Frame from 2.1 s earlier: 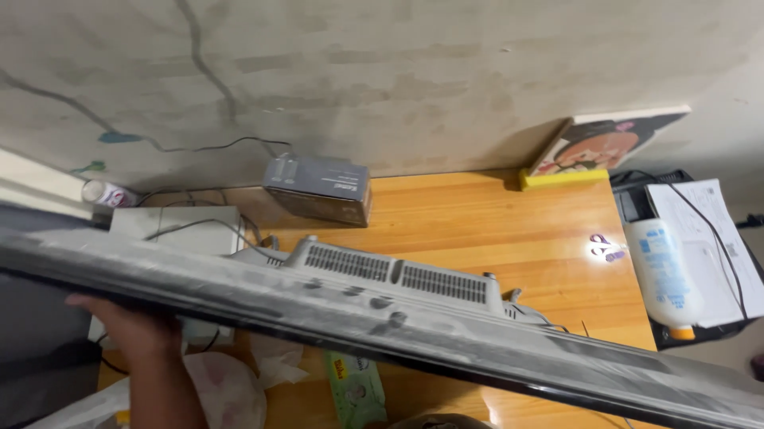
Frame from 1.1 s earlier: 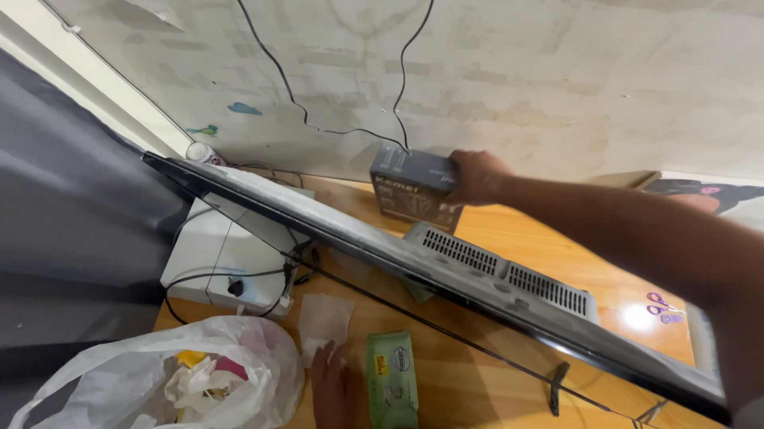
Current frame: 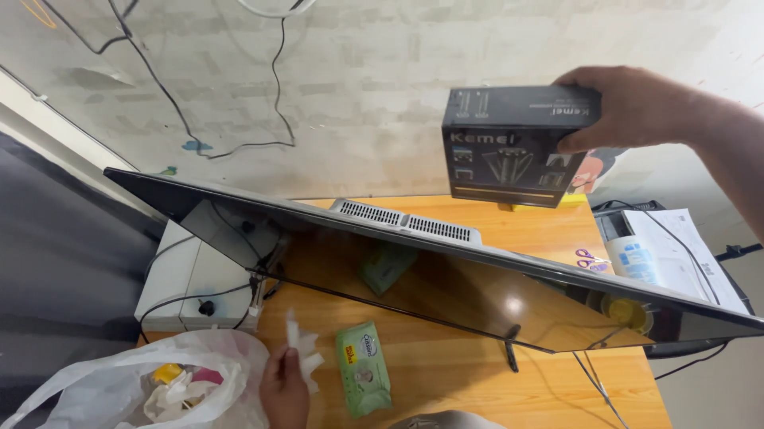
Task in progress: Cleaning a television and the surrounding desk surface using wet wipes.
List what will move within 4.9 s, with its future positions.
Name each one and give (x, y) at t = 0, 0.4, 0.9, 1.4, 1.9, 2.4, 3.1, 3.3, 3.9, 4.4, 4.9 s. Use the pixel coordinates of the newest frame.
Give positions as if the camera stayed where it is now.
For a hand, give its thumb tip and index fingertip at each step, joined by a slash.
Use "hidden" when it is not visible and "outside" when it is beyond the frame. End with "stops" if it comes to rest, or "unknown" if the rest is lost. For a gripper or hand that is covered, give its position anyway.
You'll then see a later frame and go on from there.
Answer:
dark blue Kemei shaver box: (517, 145) (520, 95) (335, 63) (525, 83) (538, 83) (542, 82) (520, 85) (532, 92) (546, 92) (569, 54) (535, 124)
white wet wipe: (303, 350) (129, 304) outside outside outside (500, 13) (580, 142) (477, 55) (381, 43) (386, 154) (377, 129)
left hand: (291, 353)/(289, 345) (107, 326)/(85, 296) (633, 20)/outside (493, 123)/outside (595, 151)/outside (556, 202)/(506, 57) (602, 271)/(578, 167) (565, 199)/(508, 53) (375, 99)/(394, 29) (388, 183)/(390, 142) (330, 74)/(436, 74)
right hand: (565, 153)/(562, 91) (604, 114)/(612, 14) (517, 69)/outside (561, 121)/outside (585, 92)/outside (649, 57)/outside (694, 33)/outside (701, 36)/outside (734, 15)/outside outside outside

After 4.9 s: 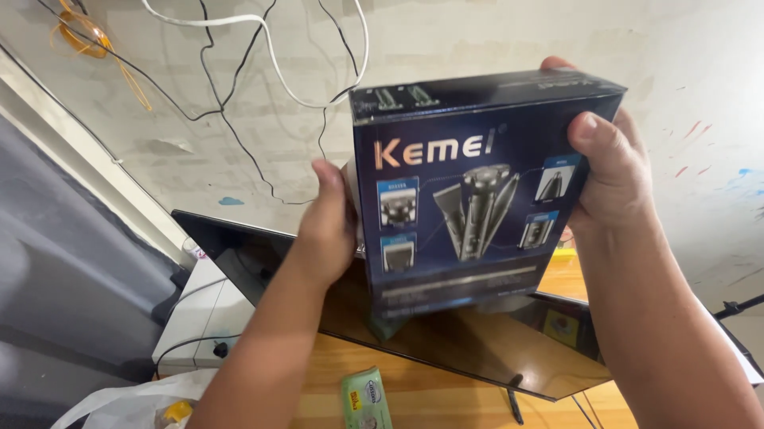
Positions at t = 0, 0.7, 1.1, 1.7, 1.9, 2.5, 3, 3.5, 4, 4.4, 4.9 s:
dark blue Kemei shaver box: (472, 193) (464, 216) (475, 158) (480, 166) (484, 141) (467, 144) (473, 142) (468, 141) (479, 160) (444, 151) (499, 159)
white wet wipe: (352, 197) hidden hidden (381, 132) (408, 179) (474, 238) (374, 184) (344, 189) (359, 189) (371, 189) (385, 189)
left hand: (319, 160)/(403, 155) (334, 137)/(434, 139) (307, 239)/(396, 243) (385, 266)/(396, 131) (489, 285)/(438, 185) (538, 345)/(518, 263) (437, 248)/(395, 180) (371, 195)/(347, 166) (372, 178)/(406, 162) (416, 186)/(439, 183) (405, 189)/(428, 180)
right hand: (579, 120)/(545, 75) (575, 124)/(525, 89) (594, 66)/(540, 64) (575, 87)/(538, 69) (588, 74)/(552, 63) (572, 78)/(555, 46) (583, 72)/(576, 40) (571, 74)/(576, 42) (655, 64)/(536, 33) (510, 64)/(452, 64) (496, 91)/(437, 86)

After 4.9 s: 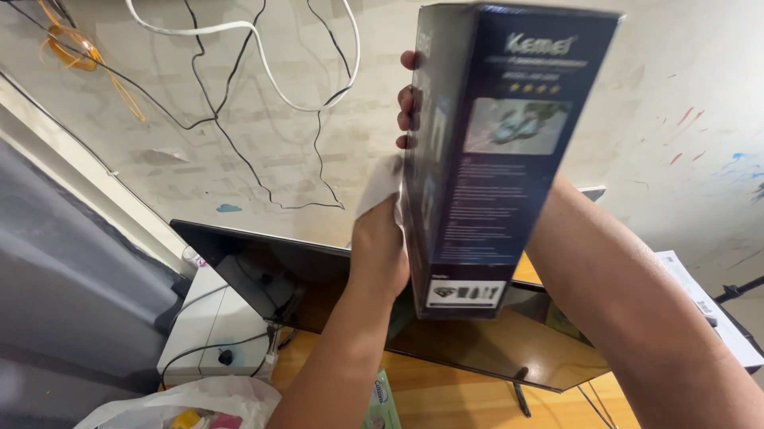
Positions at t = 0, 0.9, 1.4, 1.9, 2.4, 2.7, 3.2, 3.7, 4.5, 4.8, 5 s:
dark blue Kemei shaver box: (492, 155) (484, 97) (434, 132) (454, 94) (435, 101) (414, 113) (439, 91) (429, 108) (435, 104) (429, 107) (442, 108)
white wet wipe: (380, 188) (481, 149) (433, 224) (422, 108) (416, 133) (449, 108) (403, 167) (317, 180) (403, 222) (429, 216) (366, 196)
left hand: (400, 188)/(423, 178) (549, 281)/(511, 152) (501, 332)/(458, 216) (504, 213)/(451, 108) (476, 211)/(440, 141) (515, 197)/(480, 97) (446, 236)/(408, 175) (364, 191)/(344, 171) (404, 208)/(420, 170) (363, 209)/(382, 152) (284, 200)/(357, 126)
right hand: (487, 86)/(428, 83) (462, 97)/(453, 75) (516, 48)/(422, 64) (526, 38)/(446, 46) (529, 36)/(466, 50) (531, 38)/(472, 56) (554, 25)/(489, 45) (563, 31)/(472, 32) (586, 41)/(489, 34) (585, 40)/(486, 32) (580, 46)/(492, 35)

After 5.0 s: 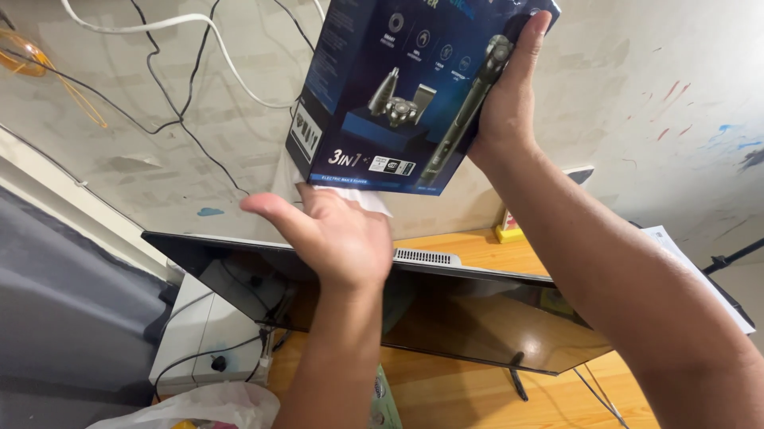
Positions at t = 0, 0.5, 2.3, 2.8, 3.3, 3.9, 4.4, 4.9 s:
dark blue Kemei shaver box: (412, 93) (404, 110) (449, 212) (450, 210) (450, 202) stops
white wet wipe: (334, 193) (343, 220) hidden hidden (402, 257) (488, 238) (450, 258) (411, 279)
flat-screen television: (400, 304) (400, 304) (400, 304) (400, 304) (400, 304) (400, 304) (400, 304) (349, 285)
left hand: (243, 203)/(320, 118) (292, 163)/(331, 146) unknown
right hand: (551, 14)/(461, 10) (504, 80)/(482, 36) (473, 218)/(473, 186) (474, 217)/(477, 177) (510, 183)/(477, 157) (502, 222)/(485, 221) unknown

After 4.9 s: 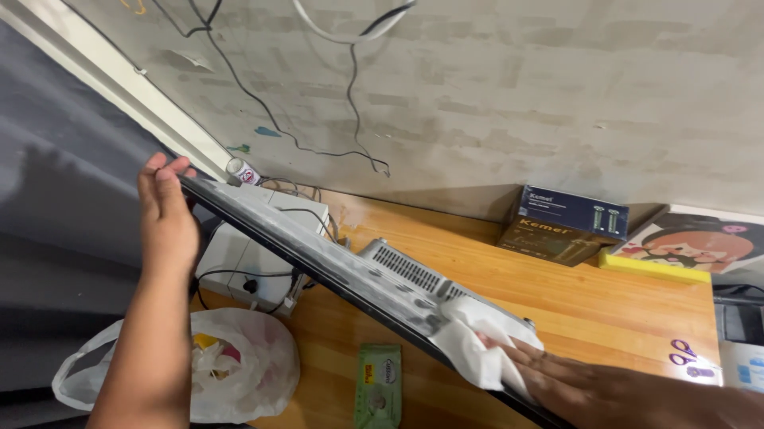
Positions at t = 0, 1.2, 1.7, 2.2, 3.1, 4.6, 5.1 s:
white wet wipe: (480, 337) (174, 160) (360, 241) (488, 314) (366, 242) (386, 306) (400, 306)
flat-screen television: (400, 304) (432, 314) (368, 310) (365, 306) (386, 320) (389, 341) (392, 339)
left hand: (162, 173)/(167, 155) (187, 176)/(179, 152) (171, 166)/(168, 148) (180, 170)/(163, 145) (277, 224)/(288, 182) (260, 229)/(281, 196) (265, 229)/(284, 195)
right hand: outside/(660, 350) (173, 176)/(170, 160) (392, 310)/(368, 265) (550, 398)/(510, 345) (387, 285)/(371, 261) (389, 313)/(391, 308) (395, 311)/(394, 305)

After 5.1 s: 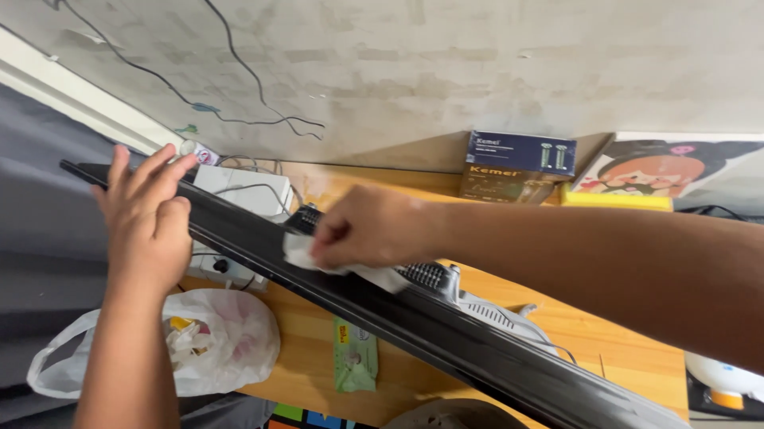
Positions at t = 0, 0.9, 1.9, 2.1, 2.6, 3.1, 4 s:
white wet wipe: (328, 259) (553, 373) (533, 377) (596, 408) outside (432, 302) (404, 283)
flat-screen television: (358, 298) (343, 282) (332, 286) (332, 282) (329, 286) (327, 288) (319, 296)
left hand: (182, 203)/(197, 164) (168, 195)/(182, 165) (161, 194)/(180, 165) (161, 192)/(178, 164) (161, 193)/(181, 163) (157, 195)/(176, 165) (143, 201)/(166, 169)
right hand: (320, 264)/(324, 259) (579, 396)/(575, 388) (568, 405)/(558, 397) outside outside (448, 309)/(436, 303) (399, 285)/(395, 280)

